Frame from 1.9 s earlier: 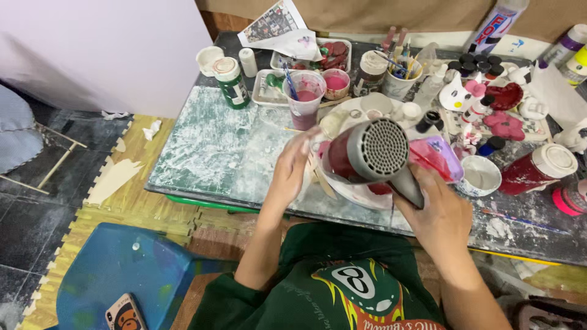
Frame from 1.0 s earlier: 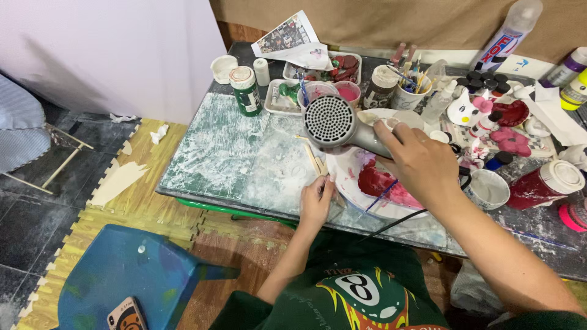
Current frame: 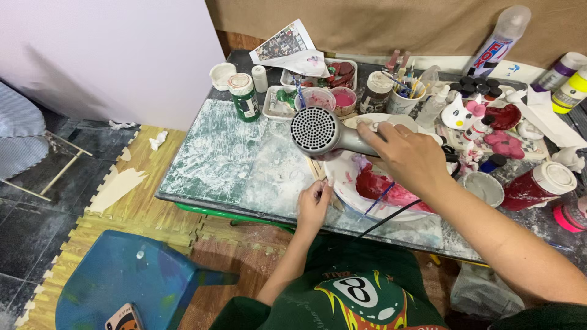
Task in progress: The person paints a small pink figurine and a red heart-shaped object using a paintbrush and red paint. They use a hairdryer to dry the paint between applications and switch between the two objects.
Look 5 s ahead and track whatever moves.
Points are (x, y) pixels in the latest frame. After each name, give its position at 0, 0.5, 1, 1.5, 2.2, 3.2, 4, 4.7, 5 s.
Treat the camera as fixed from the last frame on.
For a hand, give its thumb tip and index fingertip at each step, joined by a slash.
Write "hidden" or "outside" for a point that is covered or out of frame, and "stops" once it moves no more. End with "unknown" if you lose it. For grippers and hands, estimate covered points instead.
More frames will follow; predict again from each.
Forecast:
red and silver hair dryer: (323, 132) (324, 128) (325, 129) (325, 136) (382, 114) (368, 130) (385, 126) (234, 168) (243, 156)
left hand: (330, 184)/(328, 197) (332, 182)/(329, 196) (332, 182)/(328, 197) (331, 183)/(329, 197) (340, 194)/(339, 201) (331, 187)/(328, 191) (339, 196)/(339, 209) (268, 172)/(271, 169) (269, 159)/(268, 157)
right hand: (373, 164)/(361, 127) (374, 161)/(363, 123) (374, 161)/(363, 124) (375, 164)/(362, 127) (408, 159)/(422, 124) (394, 170)/(405, 135) (407, 168)/(428, 135) (324, 195)/(337, 170) (327, 176)/(354, 142)

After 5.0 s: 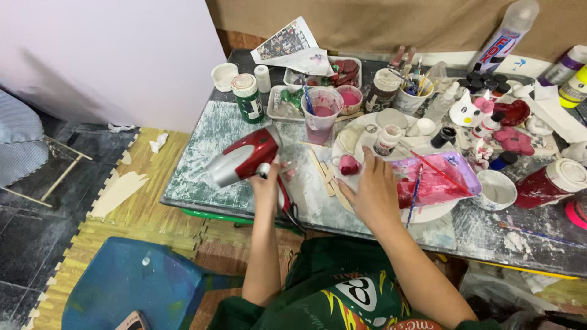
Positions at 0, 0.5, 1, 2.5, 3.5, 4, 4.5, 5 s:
red and silver hair dryer: (249, 159) (264, 156) (260, 154) (255, 153) stops
small pink figurine: (349, 165) (342, 164) (360, 162) (531, 216) outside outside (585, 125) (568, 105)
small paint bottle with black cap: (489, 124) (489, 124) (489, 124) (489, 124) (489, 124) (489, 124) (489, 124) (500, 113)
left hand: (276, 162)/(275, 160) (290, 172)/(269, 172) (292, 180)/(274, 168) (454, 199)/(454, 203) (554, 173)/(544, 168) (559, 132)/(544, 129) (533, 115)/(522, 112) (526, 104)/(519, 101)
right hand: (337, 180)/(366, 146) (337, 169)/(356, 142) (354, 168)/(375, 140) (512, 210)/(479, 197) (547, 208)/(510, 189) (571, 216)/(544, 189) outside (502, 121)/(502, 106)

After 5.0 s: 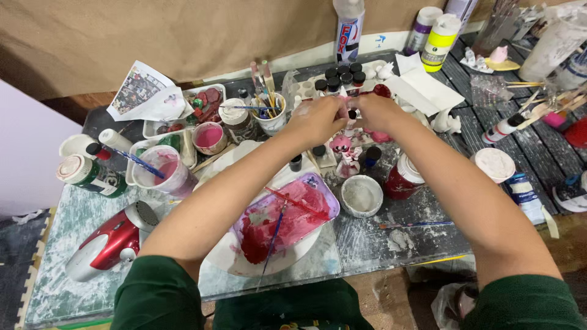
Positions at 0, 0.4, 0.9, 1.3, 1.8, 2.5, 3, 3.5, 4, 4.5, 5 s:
small pink figurine: (340, 144) (344, 136) (353, 126) (350, 129) (355, 132) (357, 131) (353, 127) (351, 131) (355, 134) stops
red heart-shaped dish: (380, 93) (380, 93) (380, 93) (380, 93) (380, 93) (380, 93) (380, 93) (371, 98) (394, 63) (298, 185) (262, 223)
small paint bottle with black cap: (353, 117) (380, 100) (420, 105) (427, 117) (440, 132) (439, 141) stops
small white clay piece: (407, 111) (407, 111) (407, 111) (407, 111) (407, 111) (419, 96) (394, 80) (383, 89) (374, 98) stops
left hand: (344, 123)/(340, 120) (352, 115)/(347, 113) (358, 106)/(355, 104) (358, 105)/(353, 103) (363, 109)/(355, 105) (360, 111)/(358, 108) (349, 115)/(346, 108) (348, 112)/(345, 107) (336, 71)/(344, 67) (237, 171)/(290, 160) (204, 224)/(245, 215)
right hand: (355, 128)/(351, 111) (381, 104)/(380, 92) (422, 111)/(420, 98) (434, 121)/(426, 109) (449, 137)/(438, 126) (414, 106)/(413, 92) (387, 103)/(390, 72) (372, 113)/(381, 81) (386, 89)/(400, 28) (274, 224)/(296, 170) (269, 286)/(294, 249)

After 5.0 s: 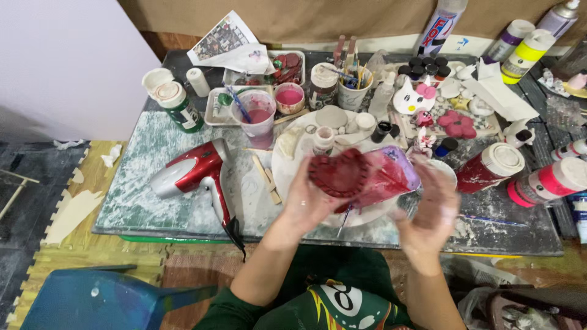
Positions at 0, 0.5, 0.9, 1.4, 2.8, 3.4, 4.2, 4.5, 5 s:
red heart-shaped dish: (338, 173) (286, 177) (289, 180) (286, 177) (282, 175) (280, 187) (279, 190) (279, 189) (277, 186)
red paintbrush: (376, 166) (376, 166) (376, 166) (369, 159) (439, 180) (456, 179) (282, 84) (266, 81) (274, 80)
left hand: (306, 154)/(344, 154) (260, 164)/(292, 150) (264, 168)/(295, 158) (261, 166)/(292, 154) (254, 163)/(289, 154) (254, 176)/(287, 163) (252, 178)/(286, 166) (251, 178)/(285, 166) (250, 176)/(280, 164)
right hand: (387, 207)/(429, 172) (397, 220)/(401, 210) (405, 199)/(409, 189) (368, 168)/(376, 159) (443, 183)/(464, 175) (442, 180)/(428, 173) (265, 99)/(270, 95) (254, 95)/(258, 89) (259, 92)/(263, 85)

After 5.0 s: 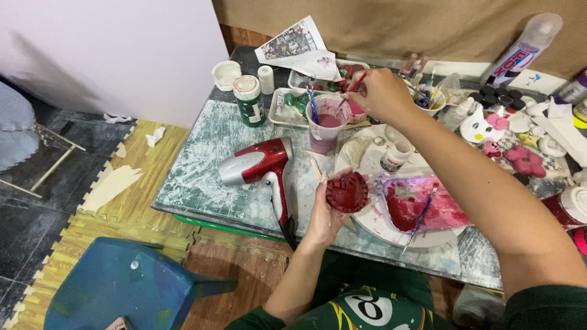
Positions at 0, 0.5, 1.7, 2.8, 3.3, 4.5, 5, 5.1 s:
red heart-shaped dish: (347, 192) (347, 191) (355, 187) (389, 208) (381, 212) (238, 199) (292, 206) (349, 217)
red paintbrush: (353, 87) (387, 80) (427, 261) (483, 248) (480, 258) (357, 222) (380, 240) (435, 254)
purple paint palette tray: (422, 203) (422, 203) (422, 203) (442, 202) (438, 214) (309, 204) (303, 195) (303, 195)
thin blue paintbrush: (422, 215) (422, 215) (422, 215) (441, 214) (444, 237) (317, 232) (319, 224) (319, 224)
left hand: (323, 178)/(353, 171) (320, 179)/(354, 175) (322, 176)/(347, 165) (353, 190)/(377, 179) (347, 191)/(372, 182) (210, 198)/(230, 178) (257, 197)/(286, 182) (311, 197)/(341, 188)
right hand: (348, 98)/(353, 91) (370, 91)/(373, 97) (412, 239)/(432, 235) (453, 235)/(466, 250) (461, 243)/(474, 253) (330, 227)/(341, 226) (341, 247)/(361, 235) (372, 266)/(412, 255)

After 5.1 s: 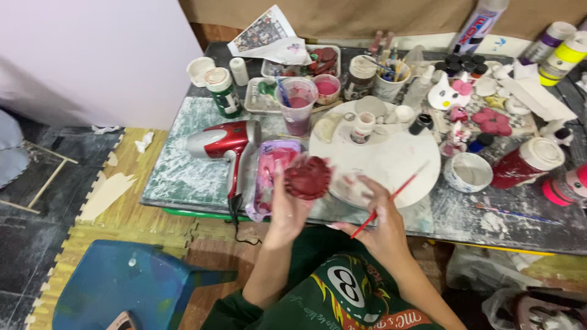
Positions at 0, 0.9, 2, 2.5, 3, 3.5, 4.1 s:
red heart-shaped dish: (307, 178) (384, 177) (390, 167) stops
red paintbrush: (389, 201) (413, 177) (554, 210) (580, 214) (580, 220) (558, 245) (557, 255)
crumpled paint-stained tissue: (456, 138) (456, 138) hidden (462, 122) (544, 134) (520, 184) (504, 199)
left hand: (276, 167)/(305, 157) (340, 167)/(341, 151) (498, 144)/(516, 131) (467, 127)/(468, 124) (528, 132)/(515, 125) (502, 208)/(513, 172) (478, 202)/(490, 189)
right hand: (336, 221)/(368, 205) (375, 199)/(400, 161) (554, 213)/(558, 213) outside outside (573, 256)/(564, 249) (571, 257)/(559, 253)

